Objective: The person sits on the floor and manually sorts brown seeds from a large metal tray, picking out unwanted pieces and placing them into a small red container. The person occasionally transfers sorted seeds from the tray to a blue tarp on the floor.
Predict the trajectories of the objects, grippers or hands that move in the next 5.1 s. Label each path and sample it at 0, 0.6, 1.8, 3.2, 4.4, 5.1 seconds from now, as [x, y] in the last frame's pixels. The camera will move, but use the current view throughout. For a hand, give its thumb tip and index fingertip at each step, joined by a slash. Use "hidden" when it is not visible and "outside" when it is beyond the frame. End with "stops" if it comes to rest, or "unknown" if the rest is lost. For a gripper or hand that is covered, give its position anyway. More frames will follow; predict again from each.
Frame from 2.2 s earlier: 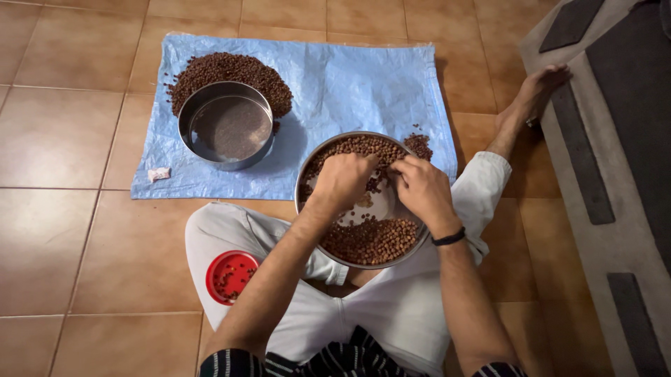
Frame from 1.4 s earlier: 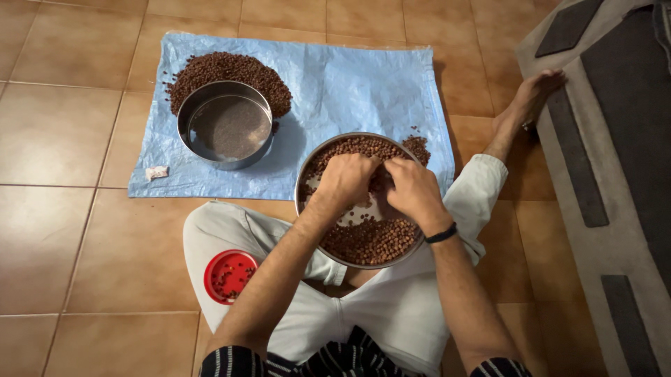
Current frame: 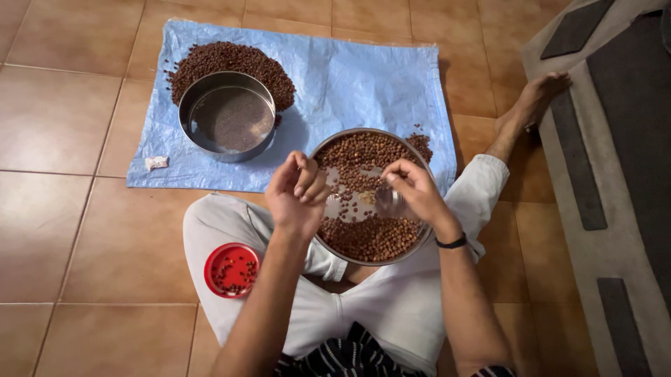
left hand: [290, 157]/[300, 167] [258, 213]/[273, 224] [312, 242]/[326, 263] [303, 187]/[307, 184] [274, 198]/[280, 203] [274, 206]/[280, 214]
right hand: [389, 176]/[386, 176] [377, 182]/[379, 178] [351, 210]/[348, 204] [375, 183]/[376, 178] [351, 206]/[346, 202] [333, 178]/[334, 178]

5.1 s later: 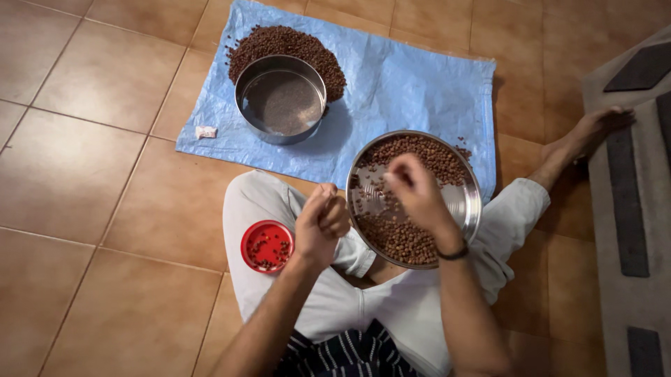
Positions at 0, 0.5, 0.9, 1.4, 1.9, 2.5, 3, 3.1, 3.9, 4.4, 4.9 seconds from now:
left hand: [326, 191]/[330, 199] [324, 264]/[347, 269] [247, 229]/[268, 240] [235, 222]/[260, 209] [298, 215]/[308, 208] [359, 190]/[371, 179] [369, 193]/[376, 188] [364, 183]/[368, 177] [348, 203]/[348, 189] stops
right hand: [386, 175]/[386, 175] [318, 287]/[308, 276] [369, 262]/[357, 258] [457, 234]/[462, 233] [445, 200]/[451, 181] [426, 209]/[416, 187] [413, 210]/[399, 189] [421, 198]/[407, 179] [375, 195]/[361, 173] [409, 213]/[395, 200] [405, 224]/[389, 198]

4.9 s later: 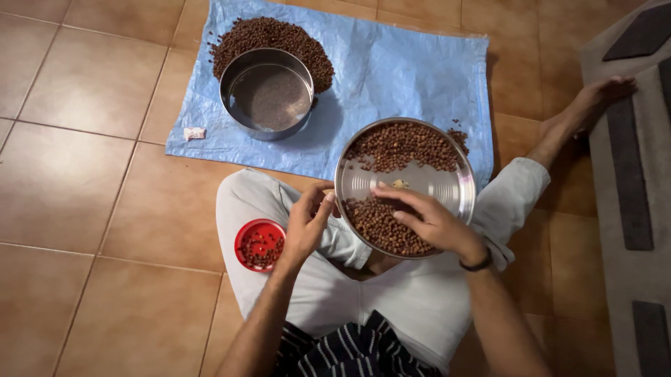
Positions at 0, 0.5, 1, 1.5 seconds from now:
left hand: [333, 196]/[336, 186] [334, 196]/[336, 185] [334, 199]/[336, 188] [353, 180]/[349, 163]
right hand: [392, 216]/[375, 191] [383, 225]/[362, 209] [448, 210]/[435, 197] [404, 186]/[396, 164]

